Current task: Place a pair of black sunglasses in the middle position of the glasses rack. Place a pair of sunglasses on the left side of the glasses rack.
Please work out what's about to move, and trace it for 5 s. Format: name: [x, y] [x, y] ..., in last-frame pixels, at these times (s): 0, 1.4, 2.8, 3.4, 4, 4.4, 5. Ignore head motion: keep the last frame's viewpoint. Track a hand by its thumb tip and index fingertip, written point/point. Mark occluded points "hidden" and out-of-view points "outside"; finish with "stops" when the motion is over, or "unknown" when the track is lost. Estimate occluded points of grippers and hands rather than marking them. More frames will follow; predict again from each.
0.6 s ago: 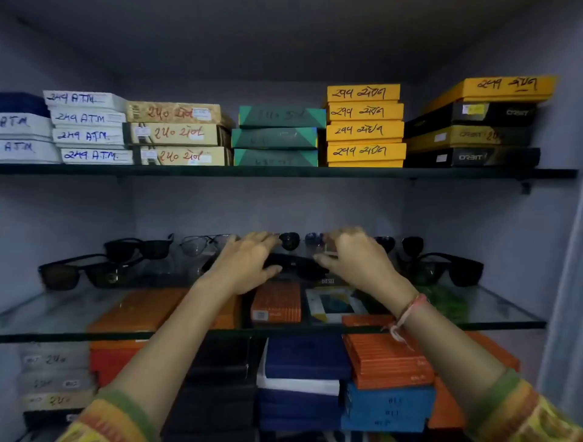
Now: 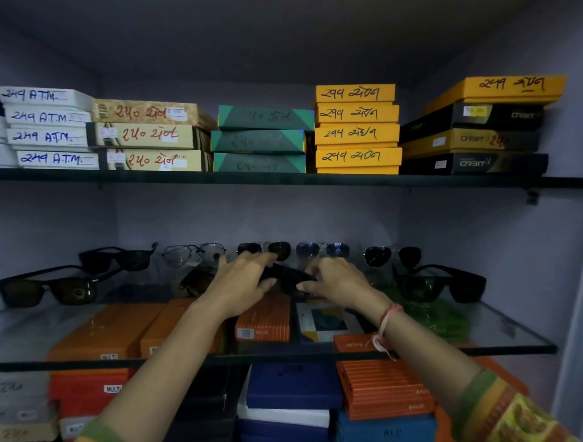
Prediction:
black sunglasses: [290, 280] [343, 284] [329, 287] stops
brown-tinted sunglasses: hidden hidden [210, 272] [221, 269] [240, 279] [245, 287] [246, 287]
left hand: [274, 277]/[276, 249] [304, 263]/[296, 271] [207, 283]/[209, 274] [213, 255]/[215, 255] [208, 258]/[192, 261] [211, 267]/[198, 270] [221, 261]/[198, 267]
right hand: [298, 285]/[308, 278] [374, 268]/[397, 266] [213, 288]/[240, 275] [249, 253]/[261, 256] [290, 259]/[300, 264] [285, 262]/[296, 260] [275, 263]/[298, 256]

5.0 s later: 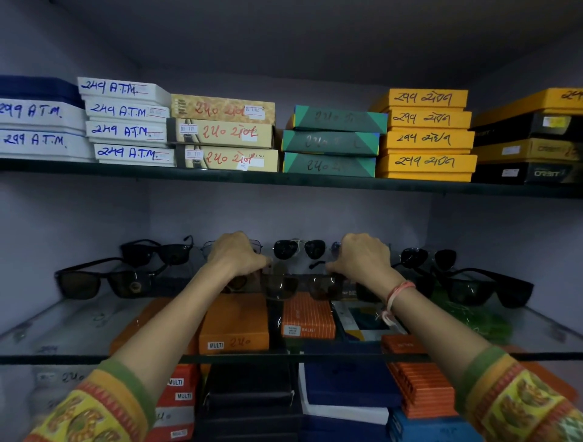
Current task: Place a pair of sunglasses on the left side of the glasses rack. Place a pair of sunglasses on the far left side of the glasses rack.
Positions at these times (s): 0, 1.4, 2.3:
brown-tinted sunglasses: [302, 285] [284, 289] [284, 289]
dark brown-framed sunglasses: [231, 283] [229, 253] [224, 282]
left hand: [270, 258]/[250, 264] [202, 237]/[189, 234] [184, 272]/[168, 256]
right hand: [325, 262]/[346, 256] [244, 231]/[245, 229] [243, 265]/[251, 259]

